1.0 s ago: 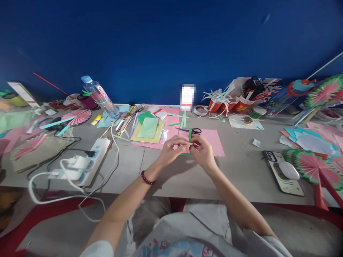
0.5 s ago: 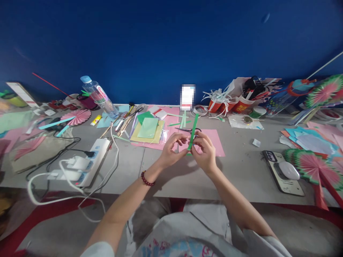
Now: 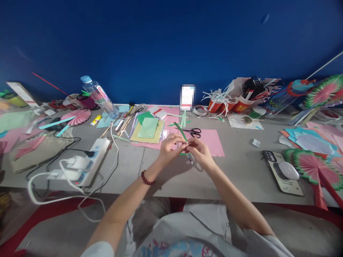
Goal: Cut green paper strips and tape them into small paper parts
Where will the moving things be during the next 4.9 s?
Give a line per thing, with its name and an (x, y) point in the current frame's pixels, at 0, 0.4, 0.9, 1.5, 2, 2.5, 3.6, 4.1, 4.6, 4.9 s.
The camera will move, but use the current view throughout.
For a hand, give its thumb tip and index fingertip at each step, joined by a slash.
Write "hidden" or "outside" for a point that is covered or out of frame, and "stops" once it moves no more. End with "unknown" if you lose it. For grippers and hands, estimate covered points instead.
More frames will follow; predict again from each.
green paper strip: (182, 133) (183, 134) (185, 134) (184, 136) (188, 134) (187, 132) (186, 134) (202, 149) (186, 141) (190, 146)
thin white tape roll: (190, 156) (193, 157) (191, 157) (191, 148) hidden hidden hidden (204, 134) (206, 130) (233, 125)
left hand: (186, 144)/(187, 145) (186, 143)/(184, 144) (184, 141)/(182, 142) (185, 141)/(182, 142) (186, 145)/(186, 138) (186, 144)/(186, 144) (189, 147)/(189, 147) (196, 159)/(197, 159) (184, 139)/(185, 145) (189, 145)/(187, 146)
right hand: (187, 146)/(186, 145) (187, 146)/(189, 146) (184, 148)/(188, 145) (185, 148)/(188, 142) (188, 149)/(190, 140) (190, 145)/(191, 139) (193, 146)/(193, 149) (206, 134)/(209, 138) (214, 132)/(213, 133) (230, 126)/(228, 126)

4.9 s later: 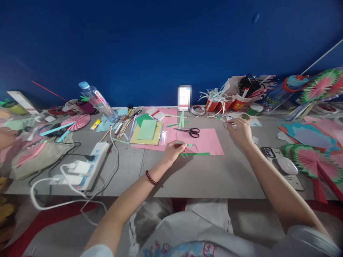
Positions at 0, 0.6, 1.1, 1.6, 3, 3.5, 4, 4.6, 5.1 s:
green paper strip: (188, 146) (197, 153) (198, 154) (210, 153) (210, 153) (209, 154) (195, 153) (194, 158) (185, 156)
left hand: (187, 145)/(186, 146) (194, 151)/(193, 152) (197, 159)/(199, 152) (196, 163)/(201, 160) (197, 163)/(200, 162) (197, 163)/(200, 162) (194, 153)/(194, 145) (189, 147)/(185, 150) (185, 141)/(182, 146)
right hand: (227, 124)/(226, 125) (198, 143)/(195, 150) (203, 151)/(204, 155) (221, 153)/(225, 156) (219, 154)/(225, 156) (219, 154)/(225, 156) (200, 150)/(204, 155) (190, 148)/(190, 158) (185, 162)/(182, 169)

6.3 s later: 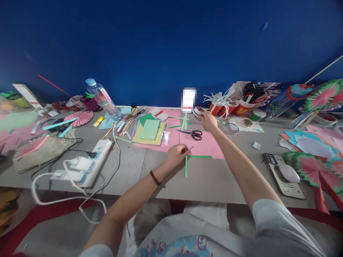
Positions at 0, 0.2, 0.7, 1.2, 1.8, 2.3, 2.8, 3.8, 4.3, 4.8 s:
white tape roll: (199, 112) (200, 114) (198, 131) (185, 139) (192, 144) (188, 142) (187, 141) (185, 142) (187, 144) (187, 146)
left hand: (191, 151)/(188, 153) (190, 151)/(188, 153) (188, 150)/(187, 151) (189, 147)/(187, 150) (190, 148)/(190, 152) (192, 152)/(194, 149) (191, 151)/(195, 147) (191, 149)/(191, 150) (192, 148)/(194, 147) (188, 150)/(187, 154)
right hand: (201, 116)/(198, 117) (201, 114)/(204, 115) (204, 131)/(205, 134) (192, 152)/(188, 148) (195, 149)/(189, 144) (196, 147)/(191, 145) (193, 148)/(193, 145) (197, 147)/(193, 148) (195, 146)/(192, 147) (190, 149)/(191, 150)

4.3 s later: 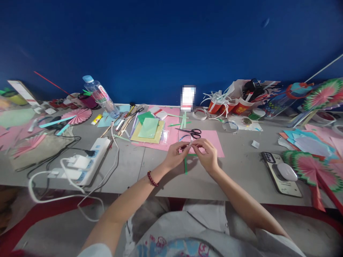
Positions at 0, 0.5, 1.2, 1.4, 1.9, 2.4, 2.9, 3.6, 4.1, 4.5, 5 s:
green paper strip: (185, 162) (185, 162) (185, 161) (186, 162) (185, 162) (186, 162) (186, 162) (192, 157) (191, 151) (189, 145) (188, 144)
white tape roll: (185, 142) (186, 144) (191, 137) (192, 140) (233, 126) stops
left hand: (190, 146)/(193, 146) (186, 149)/(186, 152) (184, 140)/(185, 143) (191, 148)/(191, 148) (186, 147)/(191, 145) (179, 146)/(184, 146) (184, 148)/(185, 145) (185, 140)/(181, 140) (184, 139)/(180, 136) (186, 140)/(185, 143) (183, 138)/(182, 141)
right hand: (194, 145)/(191, 145) (189, 147)/(190, 148) (193, 145)/(196, 135) (193, 146)/(200, 132) (225, 132)/(239, 115) (229, 131)/(230, 120) (191, 145)/(189, 141) (192, 145)/(192, 144) (188, 149)/(189, 148) (191, 146)/(191, 146) (192, 144)/(192, 144)

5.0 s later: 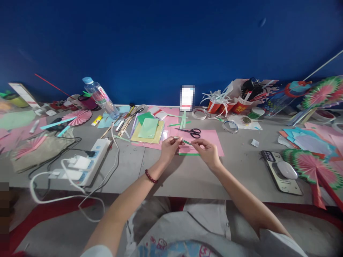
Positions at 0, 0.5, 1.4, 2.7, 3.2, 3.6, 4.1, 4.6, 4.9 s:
left hand: (183, 138)/(182, 140) (186, 140)/(185, 141) (185, 140)/(184, 142) (188, 142)/(181, 143) (189, 145)/(187, 140) (190, 145)/(188, 142) stops

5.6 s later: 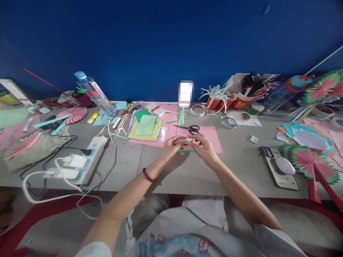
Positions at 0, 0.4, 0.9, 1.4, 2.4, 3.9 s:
left hand: (187, 141)/(186, 139) (186, 141)/(185, 138) (188, 141)/(185, 139) (187, 141)/(185, 139) (185, 138)/(183, 136) (182, 137)/(178, 134)
right hand: (191, 143)/(188, 137) (193, 142)/(189, 139) (191, 142)/(188, 142) (192, 143)/(188, 144) (187, 144)/(185, 142) (188, 145)/(186, 138)

